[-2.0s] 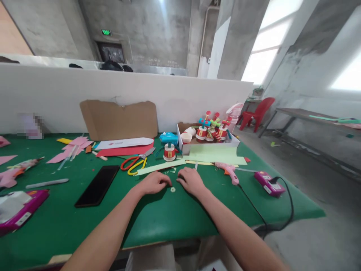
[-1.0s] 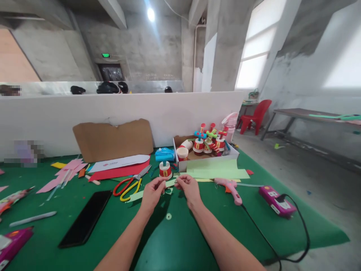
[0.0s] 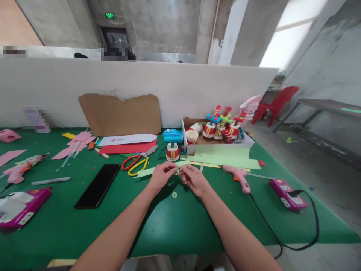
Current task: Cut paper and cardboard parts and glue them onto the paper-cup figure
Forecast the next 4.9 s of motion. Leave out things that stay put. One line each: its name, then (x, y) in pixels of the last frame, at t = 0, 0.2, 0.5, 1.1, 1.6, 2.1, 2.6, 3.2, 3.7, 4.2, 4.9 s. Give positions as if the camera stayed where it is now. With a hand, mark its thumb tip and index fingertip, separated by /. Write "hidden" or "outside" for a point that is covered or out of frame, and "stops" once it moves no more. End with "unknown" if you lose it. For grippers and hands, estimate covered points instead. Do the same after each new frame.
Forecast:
pink hot glue gun: (239, 175) (239, 175) (239, 175) (239, 175) (239, 176) (233, 170) (206, 172) (200, 172) stops
right hand: (181, 167)/(182, 171) (179, 171)/(181, 171) (180, 168)/(183, 166) (190, 166)/(191, 162) (241, 184)/(245, 187) (232, 179)/(231, 181) (202, 177)/(202, 175) (198, 179)/(198, 171) stops

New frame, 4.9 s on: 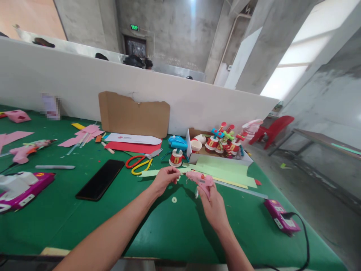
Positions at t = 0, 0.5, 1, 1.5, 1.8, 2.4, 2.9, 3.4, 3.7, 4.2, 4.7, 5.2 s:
pink hot glue gun: (202, 180) (202, 180) (202, 180) (206, 180) (207, 180) (234, 189) stops
small pale green paper disc: (180, 176) (180, 176) (180, 176) (180, 177) (179, 177) (177, 177) (175, 171) (173, 170) (174, 170) (174, 170) (175, 169) (177, 169)
left hand: (183, 173)/(180, 175) (183, 174)/(179, 175) (183, 174)/(180, 176) (183, 175)/(179, 175) (182, 174)/(178, 175) (180, 170)/(176, 170) (176, 165)/(171, 167) (175, 165)/(172, 168) (175, 165)/(172, 169) (176, 166)/(172, 169) (176, 163)/(173, 167) (175, 165)/(176, 167)
right hand: (201, 187)/(201, 181) (201, 187)/(200, 181) (201, 187)/(201, 181) (203, 185)/(202, 186) (202, 185)/(202, 188) (232, 188)/(237, 196) (179, 165)/(178, 168) (175, 168)/(174, 171) (176, 167)/(175, 171) (177, 167)/(176, 170) (180, 166)/(179, 167) (179, 167)/(181, 169)

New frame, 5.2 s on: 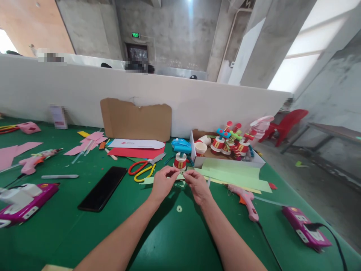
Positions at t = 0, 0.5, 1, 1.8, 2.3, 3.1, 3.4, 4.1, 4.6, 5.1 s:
small pale green paper disc: (181, 175) (181, 176) (182, 173) (187, 152) stops
left hand: (179, 171)/(180, 173) (179, 172)/(180, 174) (177, 170)/(178, 172) (183, 147)/(182, 149) (182, 149)/(183, 152) (183, 149)/(184, 151) (184, 149)/(184, 152) (159, 156)/(162, 153) (159, 162)/(164, 160) (160, 163)/(165, 162)
right hand: (183, 173)/(185, 175) (183, 173)/(185, 175) (186, 170)/(186, 172) (187, 150)/(190, 153) (185, 150)/(191, 153) (186, 151)/(191, 153) (184, 150)/(191, 154) (185, 149)/(190, 155) (184, 151)/(188, 153) (181, 148)/(187, 154)

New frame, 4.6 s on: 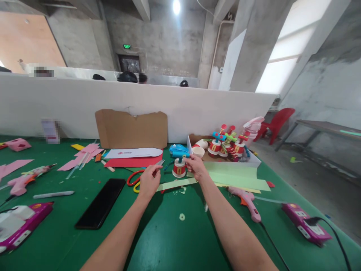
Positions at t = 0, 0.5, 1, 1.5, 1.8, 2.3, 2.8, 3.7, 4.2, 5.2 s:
left hand: (158, 170)/(162, 167) (159, 171)/(164, 169) (160, 170)/(164, 168) (175, 212)/(176, 217) (177, 216)/(174, 222) (175, 176)/(176, 178) (180, 154)/(175, 155) (182, 153)/(177, 158) (180, 152)/(175, 157) (173, 162)/(170, 161)
right hand: (182, 157)/(186, 158) (179, 154)/(185, 159) (200, 157)/(200, 163) (201, 189)/(203, 202) (200, 192)/(202, 206) (200, 183)/(200, 189) (186, 154)/(189, 156) (183, 152)/(187, 158) (186, 149)/(187, 158) (220, 175)/(215, 182)

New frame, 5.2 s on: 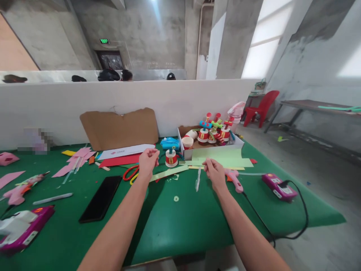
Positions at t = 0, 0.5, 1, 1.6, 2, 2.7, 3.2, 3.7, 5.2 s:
pink hot glue gun: (233, 176) (233, 176) (233, 176) (233, 176) (233, 176) (233, 176) (233, 176) (233, 176) (214, 169)
small pale green paper disc: (176, 199) (176, 199) (176, 199) (176, 199) (177, 198) (182, 176) stops
left hand: (162, 152)/(160, 153) (171, 204)/(173, 205) (170, 193)/(172, 195) (161, 166)/(164, 169) (167, 169)/(169, 170) (177, 174)/(177, 175) (177, 176)/(179, 175) (175, 176)/(178, 178) (175, 178)/(180, 178)
right hand: (205, 157)/(202, 165) (214, 169)/(210, 174) (341, 176)/outside (193, 195)/(192, 200) (177, 200)/(176, 197) (184, 176)/(184, 175) (185, 178)/(181, 178) (190, 176)/(186, 176) (212, 179)/(212, 175)

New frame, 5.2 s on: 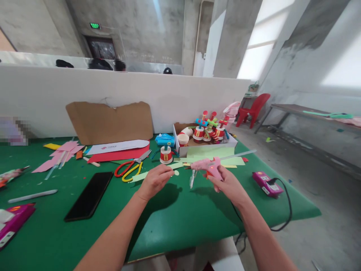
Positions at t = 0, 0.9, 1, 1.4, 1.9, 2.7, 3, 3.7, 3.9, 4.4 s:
pink hot glue gun: (209, 166) (204, 165) (202, 166) (200, 168) stops
right hand: (207, 176)/(208, 172) (203, 173)/(202, 171) (201, 175)/(201, 172) (200, 177)/(200, 176) (198, 176)/(199, 177) (198, 176)/(201, 178) stops

